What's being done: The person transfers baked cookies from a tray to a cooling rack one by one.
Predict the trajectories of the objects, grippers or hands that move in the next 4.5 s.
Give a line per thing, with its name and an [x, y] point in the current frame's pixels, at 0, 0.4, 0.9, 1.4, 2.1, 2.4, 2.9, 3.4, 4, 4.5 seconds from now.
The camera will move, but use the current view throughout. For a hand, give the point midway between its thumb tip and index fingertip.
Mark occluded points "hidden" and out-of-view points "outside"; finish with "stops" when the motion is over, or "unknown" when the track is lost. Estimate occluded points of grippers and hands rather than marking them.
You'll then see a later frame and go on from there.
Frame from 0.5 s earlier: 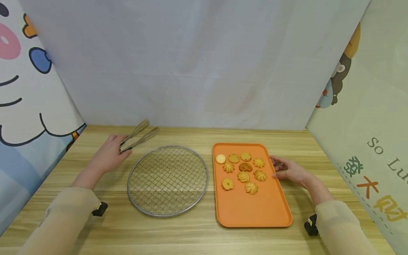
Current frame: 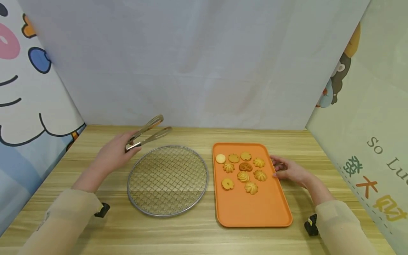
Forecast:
metal tongs: [138, 140] [144, 139] [153, 144] [165, 150] [191, 164] [196, 173] [202, 177] [204, 177] stops
left hand: [141, 138] [148, 137] [157, 142] [169, 150] [191, 163] [197, 171] [201, 175] stops

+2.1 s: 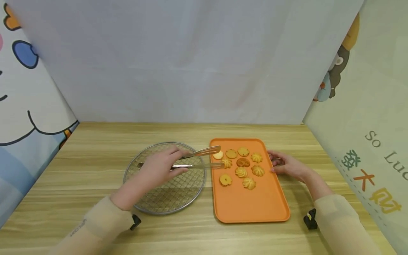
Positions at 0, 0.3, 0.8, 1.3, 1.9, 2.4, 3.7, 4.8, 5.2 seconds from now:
metal tongs: [187, 161] [194, 170] [199, 174] [201, 174] [202, 173] [202, 172] [193, 164] [166, 158] [163, 158]
ring-shaped butter cookie: [225, 180] [225, 180] [225, 180] [225, 180] [225, 178] [225, 175] [218, 164] [191, 155] [187, 155]
left hand: [188, 160] [194, 168] [198, 172] [200, 172] [201, 170] [201, 170] [192, 163] [168, 158] [165, 156]

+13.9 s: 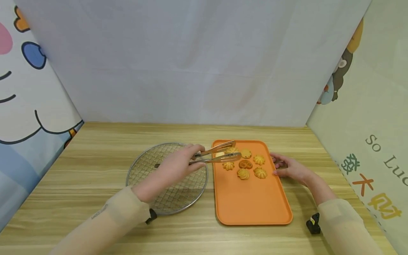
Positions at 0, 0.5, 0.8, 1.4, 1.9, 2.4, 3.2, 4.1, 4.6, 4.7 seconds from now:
metal tongs: [205, 157] [189, 154] [179, 156] [171, 163] [171, 167] [172, 167] [171, 164] [191, 158] [203, 156] [204, 157]
star-shaped piped cookie: [231, 151] [217, 146] [206, 147] [196, 155] [196, 160] [196, 162] [198, 167] stops
left hand: [203, 157] [189, 154] [180, 156] [172, 162] [173, 165] [174, 167] [171, 162] [190, 157] [199, 157] [200, 157]

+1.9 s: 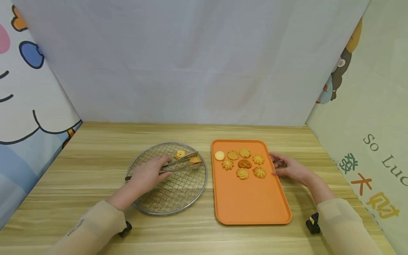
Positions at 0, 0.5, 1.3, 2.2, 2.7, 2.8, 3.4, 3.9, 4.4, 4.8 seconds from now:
metal tongs: [171, 166] [171, 167] [171, 164] [190, 157] [202, 156] [203, 157] [207, 160] stops
left hand: [172, 165] [173, 166] [170, 162] [190, 157] [199, 157] [199, 157] [203, 160] stops

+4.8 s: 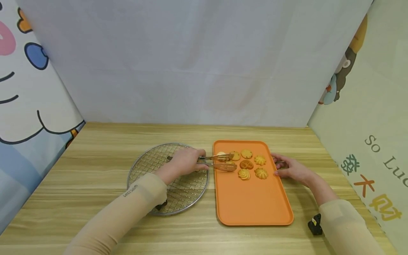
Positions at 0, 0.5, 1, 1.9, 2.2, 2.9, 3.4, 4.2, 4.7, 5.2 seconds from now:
metal tongs: [208, 161] [207, 162] [205, 160] [189, 155] [183, 157] [169, 165] [163, 173] [164, 180] [163, 179] [161, 175]
star-shaped piped cookie: [229, 164] [229, 164] [227, 161] [215, 152] [210, 151] [201, 159] [195, 169] [194, 178] stops
left hand: [204, 162] [204, 162] [202, 160] [188, 156] [183, 158] [170, 166] [167, 173] [166, 179] [165, 179] [164, 174]

